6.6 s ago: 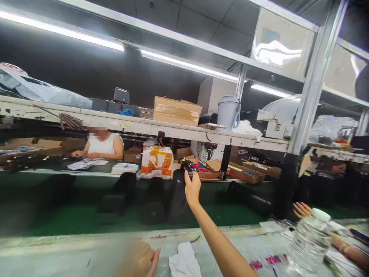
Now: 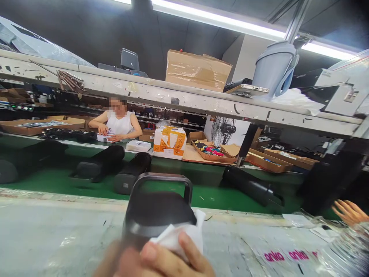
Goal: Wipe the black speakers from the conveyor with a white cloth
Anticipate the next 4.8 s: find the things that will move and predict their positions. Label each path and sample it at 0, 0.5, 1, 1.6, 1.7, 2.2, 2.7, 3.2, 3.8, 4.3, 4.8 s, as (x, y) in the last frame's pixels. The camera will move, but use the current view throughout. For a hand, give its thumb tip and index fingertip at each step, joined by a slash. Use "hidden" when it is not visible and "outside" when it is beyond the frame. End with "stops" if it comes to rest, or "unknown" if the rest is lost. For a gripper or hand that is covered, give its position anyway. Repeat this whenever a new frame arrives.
black cylindrical speaker: hidden (142, 235) (148, 239) (150, 241) (152, 241) (168, 242) (151, 254) (159, 270) (159, 276) outside outside
white cloth: hidden (162, 220) (181, 232) (203, 245) stops

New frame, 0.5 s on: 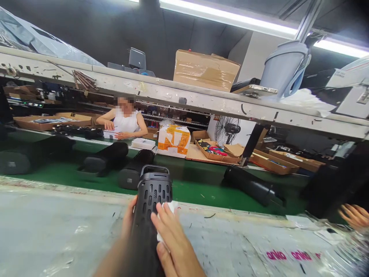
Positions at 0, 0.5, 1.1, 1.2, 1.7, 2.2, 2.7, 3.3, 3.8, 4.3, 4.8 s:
black cylindrical speaker: (150, 227) (156, 230) (157, 233) (159, 233) (175, 234) (159, 244) (167, 258) (168, 263) (164, 266) stops
white cloth: (168, 214) (186, 226) (206, 239) stops
left hand: (143, 198)/(155, 198) (148, 196)/(168, 204) (152, 196)/(168, 200) (154, 195)/(167, 200) (162, 199)/(164, 204) (172, 222)/(176, 220) (183, 224)/(188, 257) (175, 230)/(182, 218) (176, 231)/(184, 219) (176, 233)/(184, 218) (178, 229)/(185, 218)
right hand: (157, 243)/(154, 212) (203, 250)/(188, 253) outside/(165, 237) outside/(167, 235) (190, 264)/(191, 217) outside/(155, 260) outside outside outside outside outside

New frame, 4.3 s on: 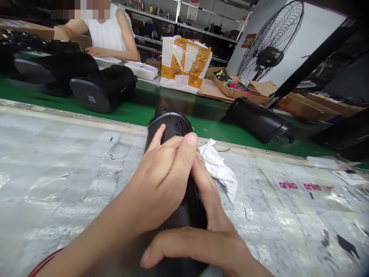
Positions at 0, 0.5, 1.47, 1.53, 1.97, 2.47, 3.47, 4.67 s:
left hand: (192, 159)/(202, 144) (195, 155)/(202, 145) (192, 161)/(201, 145) (192, 160)/(201, 144) (193, 159)/(201, 144) (195, 153)/(205, 155) (192, 147)/(203, 155) (190, 148)/(201, 157)
right hand: outside/(142, 256) outside/(142, 254) outside/(140, 255) outside/(140, 254) outside/(140, 250) (154, 276)/(141, 246) outside/(139, 253) outside/(139, 249)

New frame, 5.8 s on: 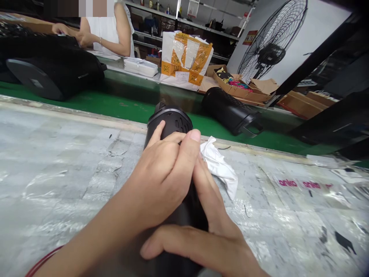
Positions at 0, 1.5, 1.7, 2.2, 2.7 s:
left hand: (193, 146)/(205, 151) (201, 140)/(202, 170) (196, 139)/(200, 168) (199, 136)/(198, 168) (201, 136)/(206, 170)
right hand: outside/(140, 249) (177, 274)/(152, 230) outside/(147, 238) (149, 259)/(144, 243) (209, 235)/(172, 219)

